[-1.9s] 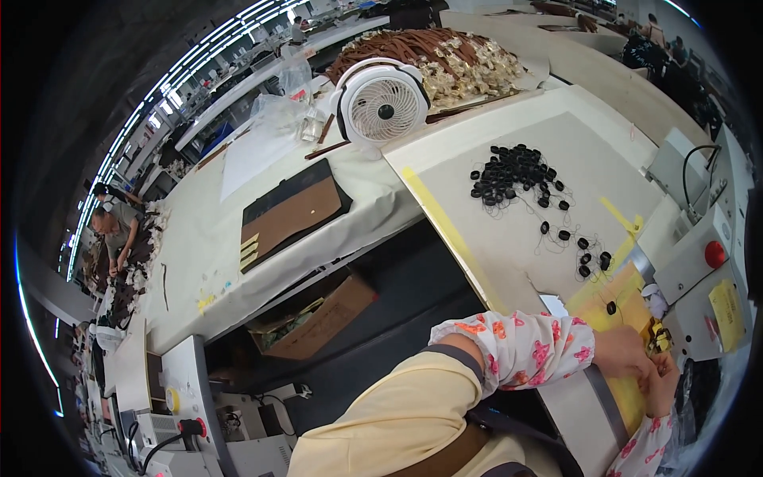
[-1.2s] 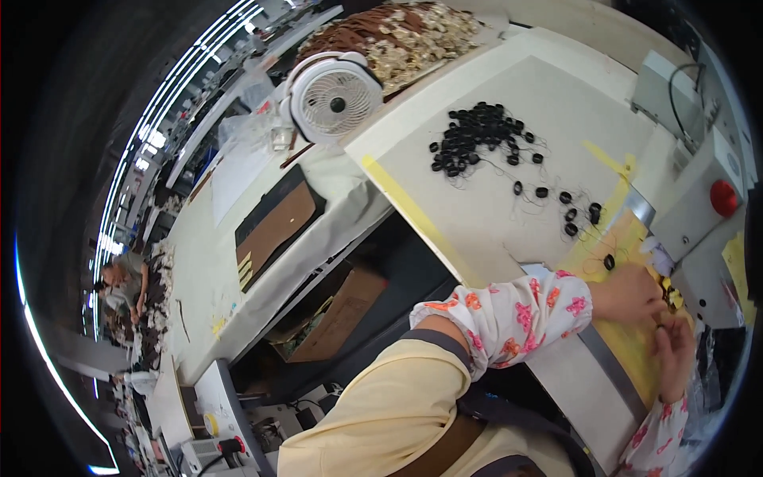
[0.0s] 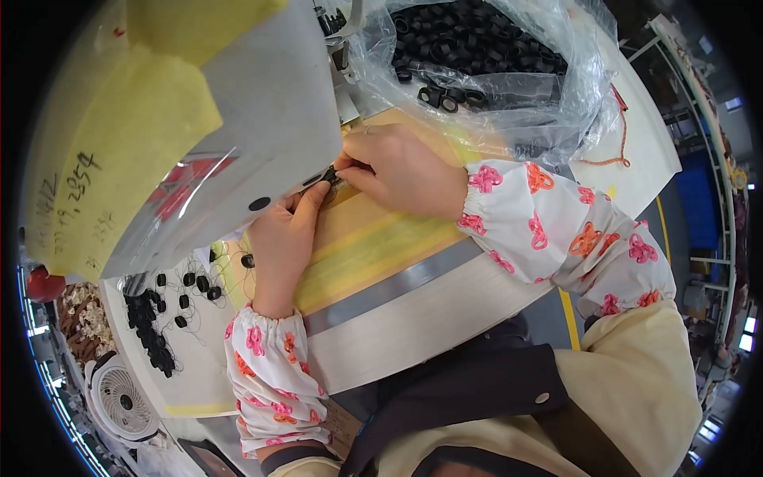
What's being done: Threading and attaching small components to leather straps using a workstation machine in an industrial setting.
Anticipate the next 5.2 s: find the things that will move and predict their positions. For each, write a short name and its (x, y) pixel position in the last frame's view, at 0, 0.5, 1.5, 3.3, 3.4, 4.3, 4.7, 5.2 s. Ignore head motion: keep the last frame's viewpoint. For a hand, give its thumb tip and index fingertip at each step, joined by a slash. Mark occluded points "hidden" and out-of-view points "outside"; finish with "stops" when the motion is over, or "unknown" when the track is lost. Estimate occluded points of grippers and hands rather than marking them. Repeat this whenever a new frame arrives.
small black leather loop: (248, 260) (248, 260) (248, 260) (205, 268) (206, 264) (216, 248) (220, 241) (217, 239)
small black leather loop: (330, 175) (328, 174) (334, 164) (260, 217) stops
left hand: (321, 185)/(314, 187) (316, 185)/(310, 195) (323, 172)/(316, 182) (237, 223)/(229, 217) (234, 218)/(227, 212) (235, 199)/(222, 203) (257, 207)/(250, 192) (253, 210)/(250, 198)
right hand: (345, 172)/(351, 162) (343, 170)/(347, 161) (350, 157)/(358, 151) unknown

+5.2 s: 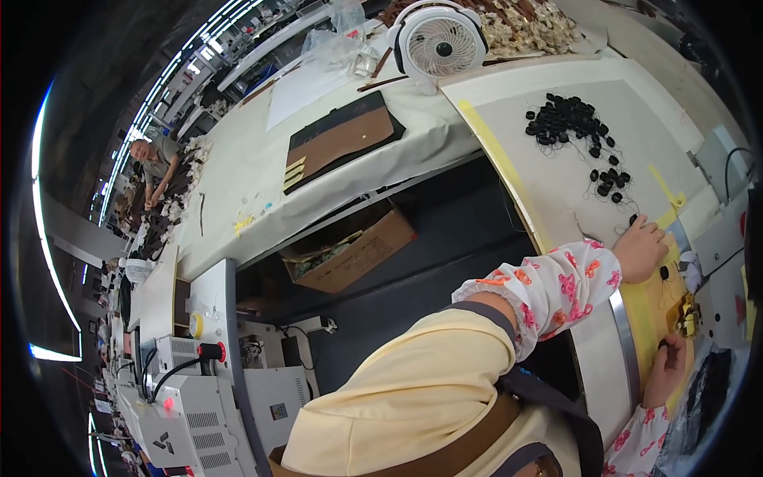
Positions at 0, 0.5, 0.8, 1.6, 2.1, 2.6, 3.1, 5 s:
left hand: (653, 257)/(657, 254) (658, 255)/(662, 249) (599, 253)/(605, 238) unknown

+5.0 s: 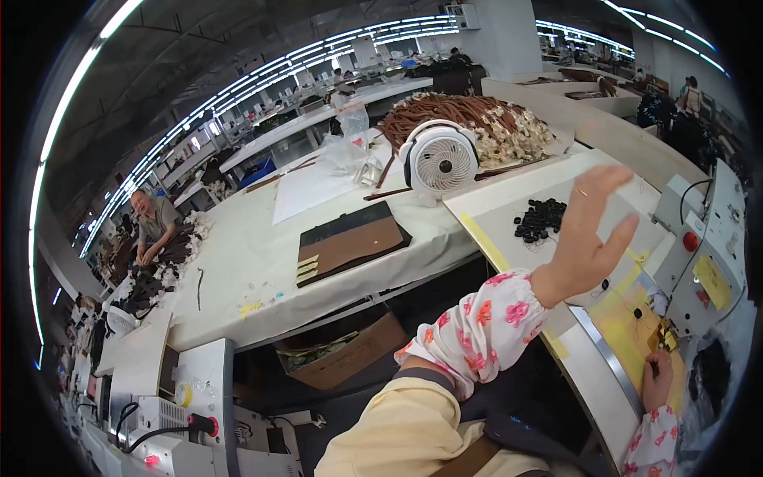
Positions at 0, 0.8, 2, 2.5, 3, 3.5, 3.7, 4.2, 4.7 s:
left hand: (630, 225)/(628, 180) (601, 304)/(604, 280) (604, 306)/(607, 282) (602, 302)/(606, 280) (646, 347)/(649, 337) (648, 344)/(644, 339) (649, 340)/(649, 335) (654, 345)/(648, 342) (654, 345)/(648, 341)
right hand: (650, 366)/(651, 363) (654, 374)/(655, 369) (658, 379)/(658, 372) (655, 371)/(657, 364) (652, 374)/(653, 366) (655, 381)/(656, 371) stops

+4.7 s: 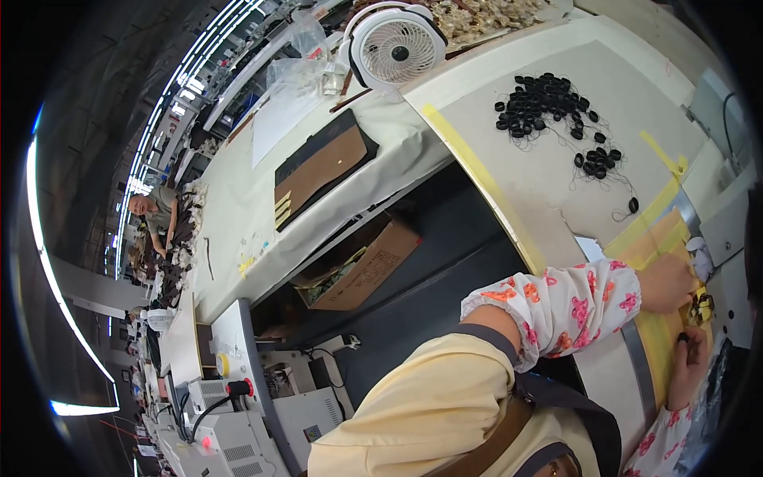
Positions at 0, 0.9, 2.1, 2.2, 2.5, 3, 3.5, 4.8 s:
small black leather loop: (684, 339) (685, 338) (682, 330) (680, 324) (684, 327) (675, 305) (676, 313) (681, 306)
left hand: (685, 301)/(680, 292) (684, 300)/(678, 295) (688, 311)/(688, 308) (681, 301)/(683, 299) (672, 304)/(671, 308) (675, 324)/(670, 316) (673, 314)/(670, 308) (678, 298)/(671, 283)
right hand: (684, 344)/(688, 331) (684, 345)/(688, 331) (684, 351)/(693, 337) (681, 339)/(691, 325) (678, 333)/(694, 321) (670, 328)/(685, 314) (677, 325)/(684, 322) (687, 316)/(693, 312)

